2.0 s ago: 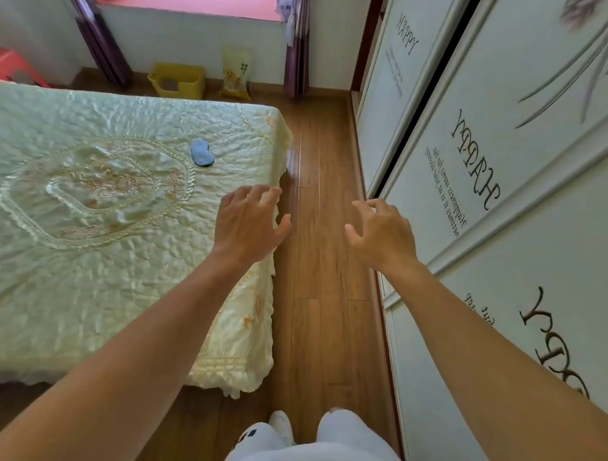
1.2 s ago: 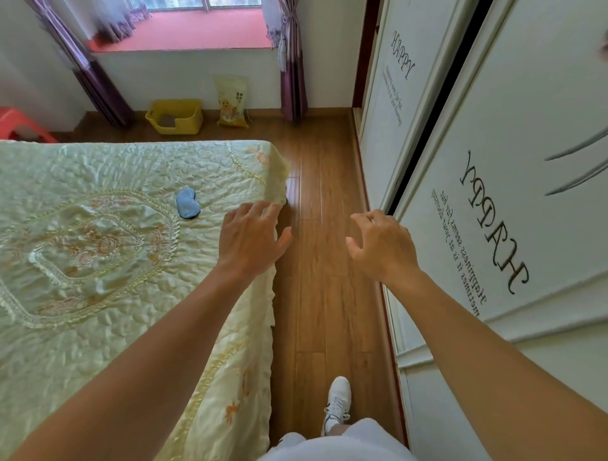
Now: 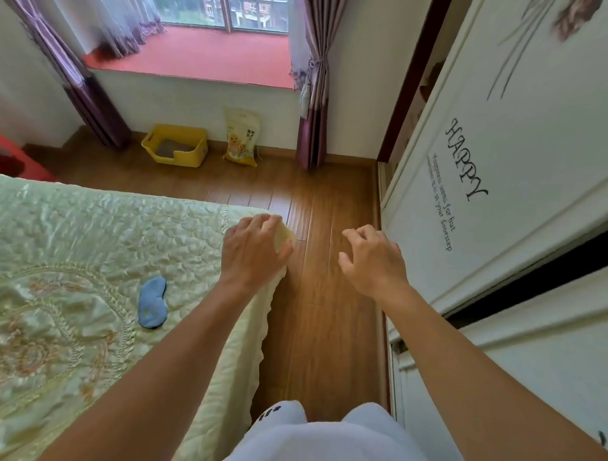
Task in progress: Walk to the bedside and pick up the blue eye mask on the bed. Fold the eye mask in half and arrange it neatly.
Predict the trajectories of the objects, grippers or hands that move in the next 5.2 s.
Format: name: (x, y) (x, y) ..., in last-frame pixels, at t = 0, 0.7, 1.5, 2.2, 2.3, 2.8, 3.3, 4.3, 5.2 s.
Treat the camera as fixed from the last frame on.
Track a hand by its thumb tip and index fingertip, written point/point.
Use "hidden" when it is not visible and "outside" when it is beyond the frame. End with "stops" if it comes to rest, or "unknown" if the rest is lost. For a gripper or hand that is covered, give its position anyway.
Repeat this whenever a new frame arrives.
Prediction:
blue eye mask: (152, 302) (152, 302) (152, 302) (152, 302) (152, 302) (150, 299) (150, 263) (152, 178) (151, 185)
left hand: (289, 240)/(277, 221) (232, 153)/(218, 149) (137, 224)/(117, 229) (153, 301)/(133, 306) (157, 305)/(136, 308) (154, 311)/(144, 307) (155, 271)/(155, 274) (151, 168)/(153, 171) (138, 186)/(148, 176)
right hand: (340, 253)/(346, 235) (272, 154)/(272, 150) (166, 197)/(152, 193) (165, 273)/(151, 273) (165, 277)/(148, 279) (161, 290)/(148, 295) (151, 259)/(147, 257) (133, 174)/(120, 174) (161, 170)/(146, 176)

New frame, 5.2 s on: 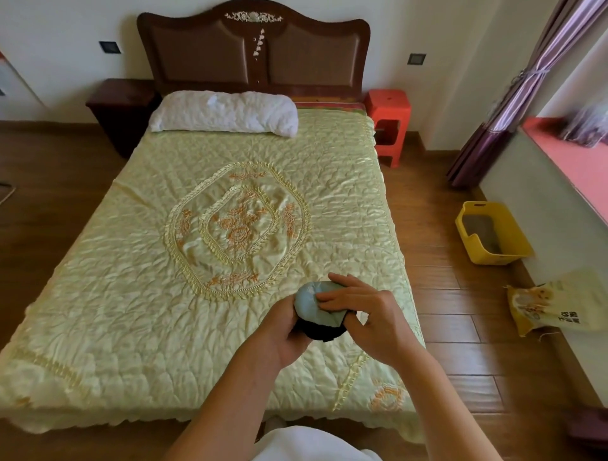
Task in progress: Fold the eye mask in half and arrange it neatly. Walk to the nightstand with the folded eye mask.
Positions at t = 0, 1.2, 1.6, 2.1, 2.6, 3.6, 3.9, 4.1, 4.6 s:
blue eye mask: (321, 310) (286, 301) (257, 319) (190, 428) outside outside outside outside outside
left hand: (315, 295)/(334, 299) (285, 296)/(286, 292) (256, 312)/(255, 309) (185, 427)/(175, 424) outside outside outside outside outside
right hand: (348, 311)/(324, 304) (301, 292)/(293, 295) (272, 305)/(264, 310) (192, 411)/(194, 420) outside outside outside outside outside

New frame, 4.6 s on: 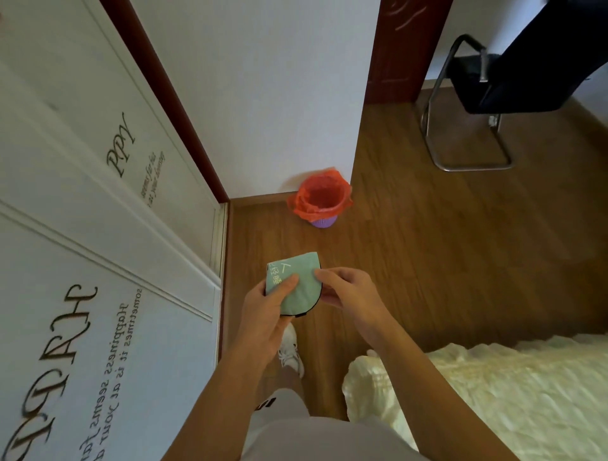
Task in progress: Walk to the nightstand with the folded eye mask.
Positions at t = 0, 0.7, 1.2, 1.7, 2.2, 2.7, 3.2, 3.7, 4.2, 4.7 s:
blue eye mask: (295, 283) (307, 143) (415, 125) (561, 129) outside outside outside outside outside outside
left hand: (296, 279)/(290, 272) (309, 135)/(306, 137) (420, 123)/(417, 120) (568, 126)/(563, 129) outside outside outside outside outside outside
right hand: (314, 272)/(312, 276) (326, 141)/(323, 150) (432, 129)/(424, 138) (584, 136)/(570, 142) outside outside outside outside outside outside

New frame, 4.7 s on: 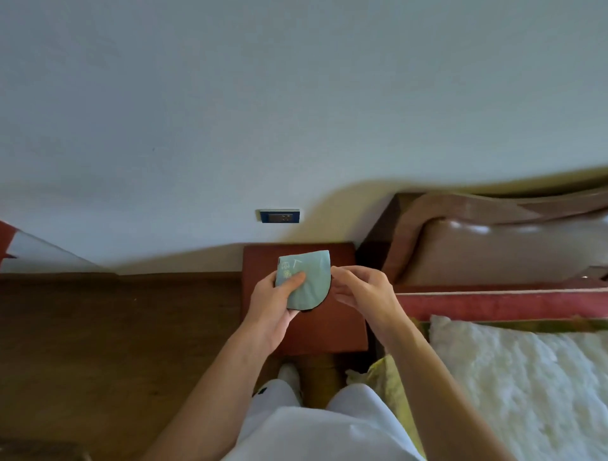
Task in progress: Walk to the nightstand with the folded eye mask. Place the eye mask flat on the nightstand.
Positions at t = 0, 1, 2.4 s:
left hand: (304, 277)/(300, 268) (309, 285)/(304, 280) (318, 324)/(310, 302)
right hand: (331, 269)/(327, 274) (331, 279)/(333, 279) (331, 333)/(334, 314)

